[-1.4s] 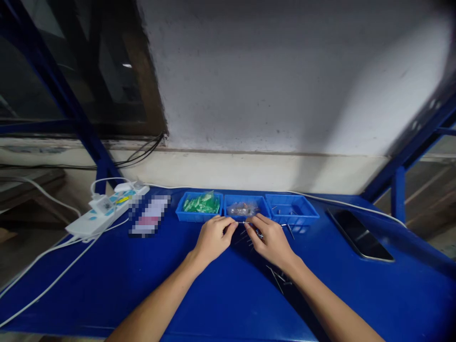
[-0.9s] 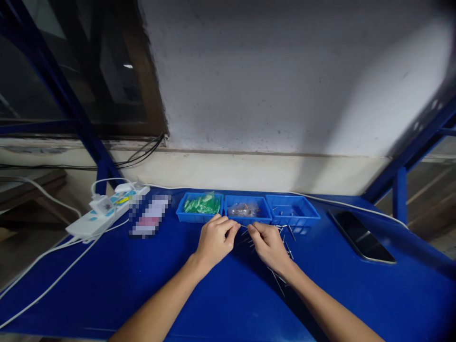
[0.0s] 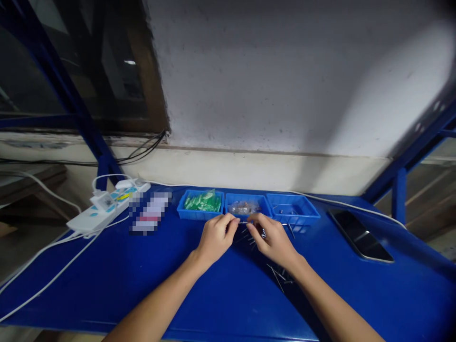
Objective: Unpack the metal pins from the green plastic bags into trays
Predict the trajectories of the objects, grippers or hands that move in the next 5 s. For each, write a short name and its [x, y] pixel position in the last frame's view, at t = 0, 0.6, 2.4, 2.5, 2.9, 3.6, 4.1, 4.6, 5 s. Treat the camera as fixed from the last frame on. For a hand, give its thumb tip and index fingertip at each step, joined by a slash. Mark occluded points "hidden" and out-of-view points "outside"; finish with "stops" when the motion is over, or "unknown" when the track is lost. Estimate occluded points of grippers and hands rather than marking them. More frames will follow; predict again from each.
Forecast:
metal pin: [242, 223] [294, 193] hidden hidden hidden hidden hidden hidden hidden
metal pin: hidden hidden hidden hidden hidden [241, 225] [245, 225] [278, 198] hidden
left hand: [236, 220]/[236, 228] [241, 237]/[242, 237] [246, 237]/[249, 232] [244, 235]/[246, 231] [240, 233]/[240, 230] [236, 228]/[237, 230] [241, 224]/[241, 228] [246, 231]/[246, 230] [238, 227]/[240, 230]
right hand: [250, 226]/[247, 224] [290, 199]/[295, 194] outside/[301, 298] unknown

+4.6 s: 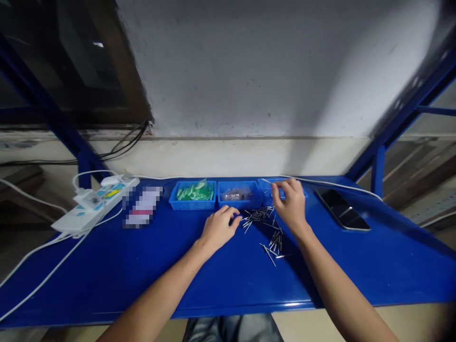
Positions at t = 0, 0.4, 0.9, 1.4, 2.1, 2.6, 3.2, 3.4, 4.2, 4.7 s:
pile of metal pins: [267, 231] [267, 231] [267, 231] [267, 231] [274, 240] [271, 236] [270, 243] [261, 234] [241, 229] [243, 233]
left hand: [239, 216]/[239, 215] [231, 213]/[233, 216] [233, 208]/[236, 209] [232, 208]/[234, 217] [271, 230]/[266, 215] [261, 229]/[260, 214] [263, 228]/[262, 216] [248, 224]/[253, 211] [225, 227]/[226, 224] [218, 223]/[218, 227]
right hand: [272, 188]/[270, 186] [247, 206]/[245, 202] [244, 210]/[242, 211] [244, 213]/[243, 214] [270, 214]/[262, 207] [268, 218]/[264, 212] [273, 269]/[260, 215] [262, 259]/[252, 213] [246, 218]/[244, 209] [242, 221]/[239, 214]

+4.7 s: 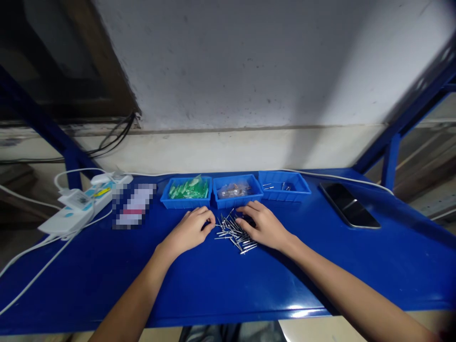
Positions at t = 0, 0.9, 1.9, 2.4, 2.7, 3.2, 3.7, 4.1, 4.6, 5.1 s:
metal pin: [217, 225] [227, 219] hidden hidden hidden hidden hidden hidden hidden hidden
metal pin: hidden hidden hidden hidden [209, 205] [216, 207] [234, 211] [235, 214] [236, 212] [238, 215]
left hand: [212, 223]/[212, 227] [221, 217]/[220, 227] [210, 229]/[212, 230] [211, 214]/[213, 218] [200, 207]/[202, 207] [208, 210]/[211, 210] [227, 212]/[231, 212] [229, 209]/[232, 203] [227, 208]/[228, 215] [231, 214]/[232, 220]
right hand: [238, 221]/[235, 213] [232, 226]/[230, 222] [254, 201]/[254, 197] [249, 199]/[255, 197] [248, 200]/[255, 197] [251, 201]/[255, 179] [253, 202]/[255, 179] [242, 218]/[241, 215] stops

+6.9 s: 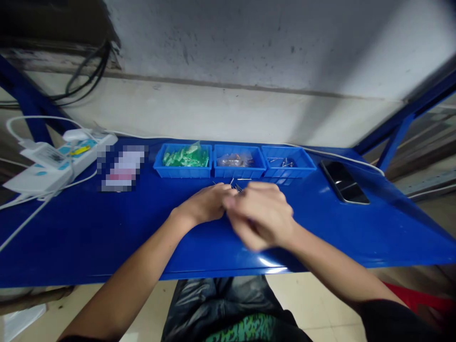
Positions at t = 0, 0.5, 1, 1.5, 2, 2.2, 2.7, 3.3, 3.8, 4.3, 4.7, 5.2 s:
metal pin: hidden [230, 187] [233, 178] [234, 179] [246, 170] [297, 139] hidden hidden hidden hidden hidden hidden
metal pin: hidden hidden hidden hidden hidden hidden [231, 180] [235, 178] [233, 180] [291, 142] hidden hidden
left hand: [228, 202]/[237, 202] [223, 197]/[226, 200] [227, 177]/[231, 173] [228, 175]/[229, 180] [229, 186]/[227, 189] [218, 207]/[220, 204] [228, 181]/[228, 178] [231, 179]/[230, 179] [229, 179]/[227, 184] [216, 192]/[217, 192] [219, 179]/[220, 186] [224, 176]/[221, 188]

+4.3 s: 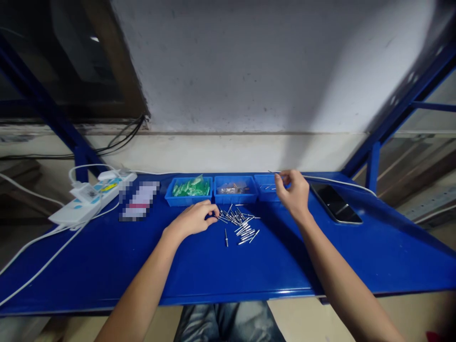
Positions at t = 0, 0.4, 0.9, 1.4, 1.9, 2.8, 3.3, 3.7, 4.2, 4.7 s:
metal pin: hidden [226, 208] [227, 207] [229, 206] [278, 177] hidden hidden hidden hidden hidden
metal pin: hidden hidden hidden hidden hidden [223, 208] [227, 207] [274, 178] hidden hidden
left hand: [218, 217]/[218, 217] [220, 205]/[221, 212] [223, 203]/[221, 214] [223, 202]/[224, 208] [216, 217]/[218, 217] [220, 200]/[217, 212] [222, 203]/[222, 211] [216, 212]/[219, 210] [223, 210]/[223, 214] [224, 203]/[225, 208]
right hand: [277, 177]/[278, 180] [237, 205]/[235, 201] [233, 208]/[232, 209] [232, 208]/[234, 207] [276, 179]/[277, 182] [230, 212]/[229, 211] [230, 210]/[229, 207] [270, 182]/[270, 184] [229, 214]/[227, 209] [230, 211]/[229, 205]

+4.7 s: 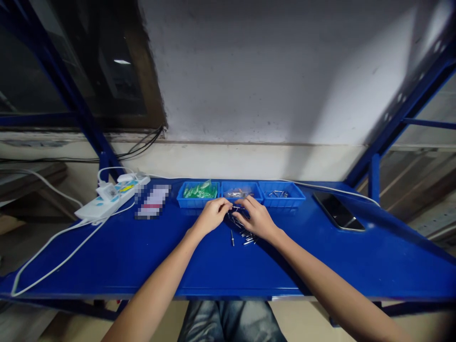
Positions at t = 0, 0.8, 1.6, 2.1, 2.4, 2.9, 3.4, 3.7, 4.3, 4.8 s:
metal pin: hidden [232, 216] [233, 209] [236, 206] [235, 206] [288, 180] hidden hidden hidden hidden
left hand: [231, 204]/[232, 210] [226, 215]/[227, 217] [228, 202]/[227, 208] [231, 204]/[232, 206] [230, 203]/[231, 208] [230, 213]/[234, 208] [228, 212]/[230, 214] [235, 206]/[234, 205] stops
right hand: [237, 212]/[236, 207] [258, 195]/[256, 193] [238, 213]/[237, 210] [242, 207]/[240, 210] [241, 208]/[240, 210] [284, 184]/[289, 179] [243, 206]/[241, 204] [240, 211]/[238, 210] [241, 208]/[241, 213] [238, 211]/[239, 216]

